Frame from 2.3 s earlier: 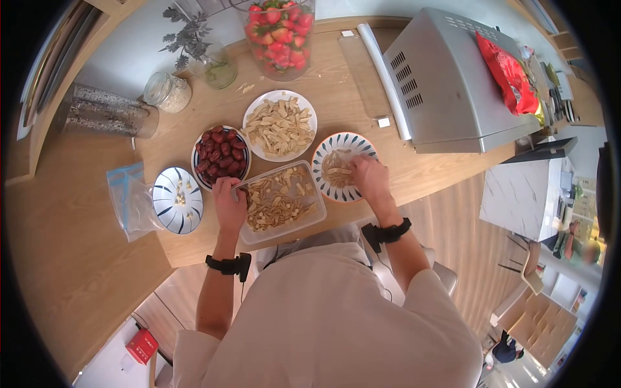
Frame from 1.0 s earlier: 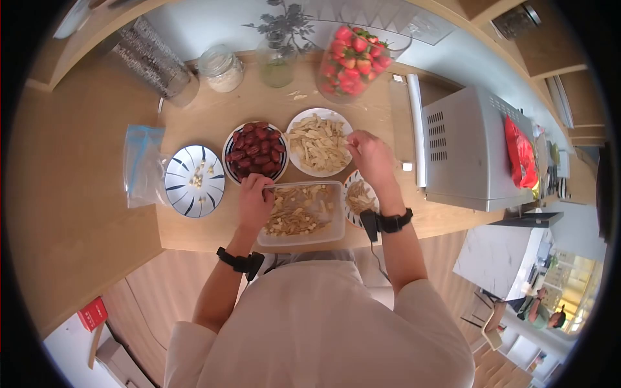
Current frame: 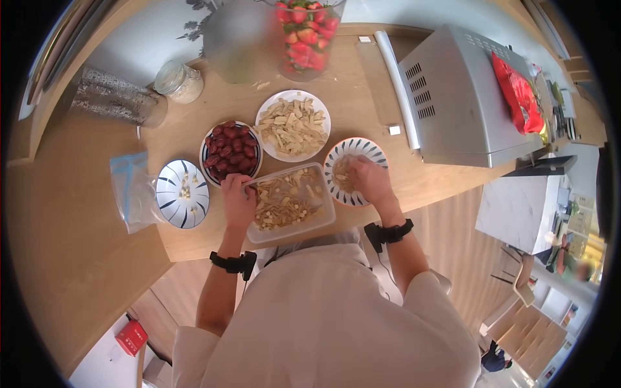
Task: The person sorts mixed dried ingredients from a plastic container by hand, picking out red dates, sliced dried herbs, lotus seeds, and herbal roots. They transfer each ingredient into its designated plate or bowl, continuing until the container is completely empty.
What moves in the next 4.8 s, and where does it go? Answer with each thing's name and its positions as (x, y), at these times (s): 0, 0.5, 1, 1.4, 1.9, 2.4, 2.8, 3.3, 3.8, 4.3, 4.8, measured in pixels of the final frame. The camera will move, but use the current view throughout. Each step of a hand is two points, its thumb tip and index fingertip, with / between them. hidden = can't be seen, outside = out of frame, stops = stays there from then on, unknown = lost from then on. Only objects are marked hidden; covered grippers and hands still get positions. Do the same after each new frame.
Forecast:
thin pale dried herb slice: hidden hidden hidden (342, 174) (356, 159) (293, 116) hidden hidden hidden hidden hidden
right hand: (351, 173)/(353, 171) (352, 174)/(353, 173) (344, 177)/(346, 174) (344, 178)/(349, 175) (359, 161)/(363, 160) (295, 121)/(299, 116) (306, 141)/(307, 134) (296, 196)/(291, 191) (295, 193)/(293, 185) (298, 196)/(298, 188) (284, 200)/(280, 195)

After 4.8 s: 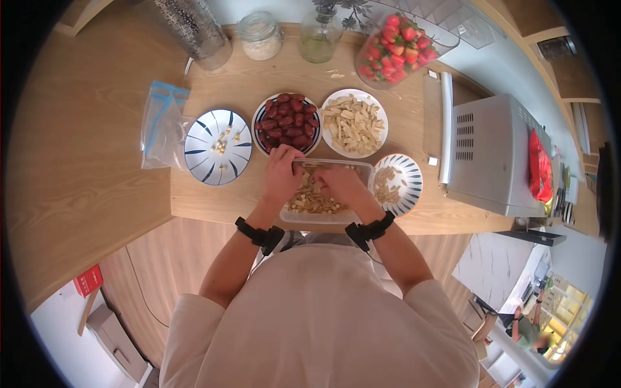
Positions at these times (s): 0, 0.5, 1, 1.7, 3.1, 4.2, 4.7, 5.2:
pinch of pale dried herb slices: hidden hidden hidden hidden (324, 182) (319, 178) (324, 181) (359, 149)
right hand: (323, 188)/(321, 182) (323, 191)/(324, 185) (315, 187)/(317, 181) (299, 184)/(303, 172) (323, 190)/(325, 180) (323, 183)/(320, 177) (328, 184)/(329, 180) (353, 151)/(357, 147)

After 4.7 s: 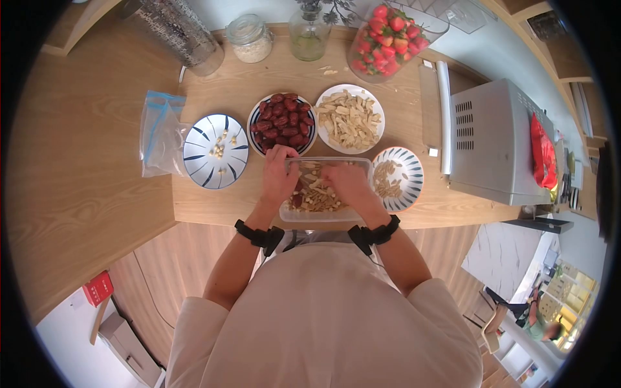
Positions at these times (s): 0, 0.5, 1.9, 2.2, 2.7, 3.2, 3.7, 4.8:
pinch of pale dried herb slices: (322, 178) (354, 144) hidden hidden hidden hidden hidden hidden
pinch of pale dried herb slices: hidden hidden hidden hidden (324, 180) (317, 180) hidden (311, 178)
right hand: (326, 182)/(328, 178) (347, 147)/(352, 143) (298, 180)/(294, 171) (300, 180)/(299, 175) (325, 183)/(328, 180) (322, 187)/(319, 178) (323, 183)/(321, 179) (317, 181)/(315, 178)

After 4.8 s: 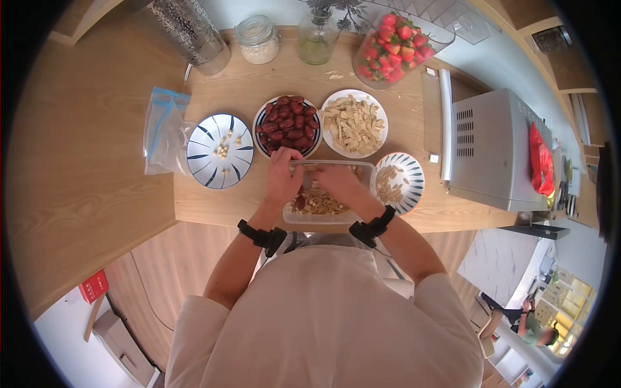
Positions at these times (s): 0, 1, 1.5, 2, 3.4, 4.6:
pinch of pale dried herb slices: (314, 180) (344, 141) (359, 109) hidden hidden hidden
right hand: (320, 184)/(318, 181) (344, 155)/(349, 152) (360, 112)/(362, 106) (331, 177)/(332, 168) (321, 187)/(319, 187) (333, 186)/(333, 186)

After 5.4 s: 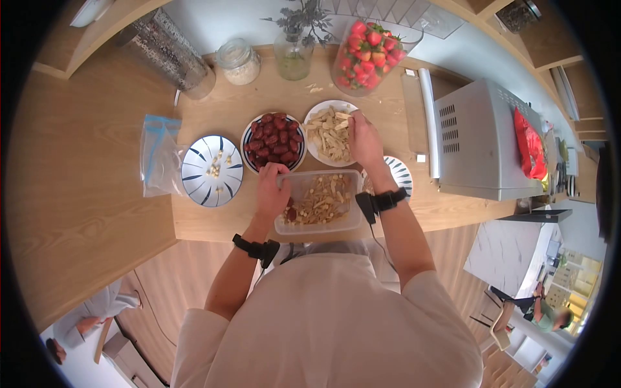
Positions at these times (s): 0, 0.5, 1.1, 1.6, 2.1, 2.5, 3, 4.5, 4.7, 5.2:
right hand: (350, 121)/(352, 119) (347, 173)/(350, 169) (341, 196)/(340, 196) (337, 189)/(341, 191) (332, 189)/(337, 181) (335, 189)/(338, 185) (336, 188)/(335, 183) (336, 196)/(334, 194) (335, 197)/(335, 196) (328, 196)/(331, 193)

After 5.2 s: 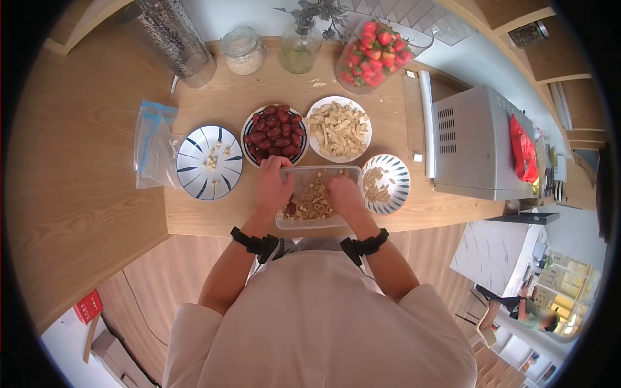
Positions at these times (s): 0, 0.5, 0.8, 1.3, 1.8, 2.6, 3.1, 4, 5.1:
pinch of small dried herb slices: hidden (327, 184) (331, 177) (339, 163) (348, 146) hidden hidden hidden hidden
left hand: (288, 173)/(287, 166) (288, 172)/(287, 166) (289, 172)/(287, 166) (288, 173)/(287, 166) (289, 173)/(287, 166) (289, 173)/(288, 166) (289, 172)/(287, 166) (289, 172)/(287, 166) (287, 195)/(289, 183)
right hand: (327, 191)/(331, 189) (327, 186)/(331, 186) (336, 188)/(336, 188) (333, 195)/(335, 194) (346, 148)/(347, 148) (319, 190)/(322, 187) (319, 190)/(321, 189) (323, 196)/(321, 192) (372, 183)/(374, 176)

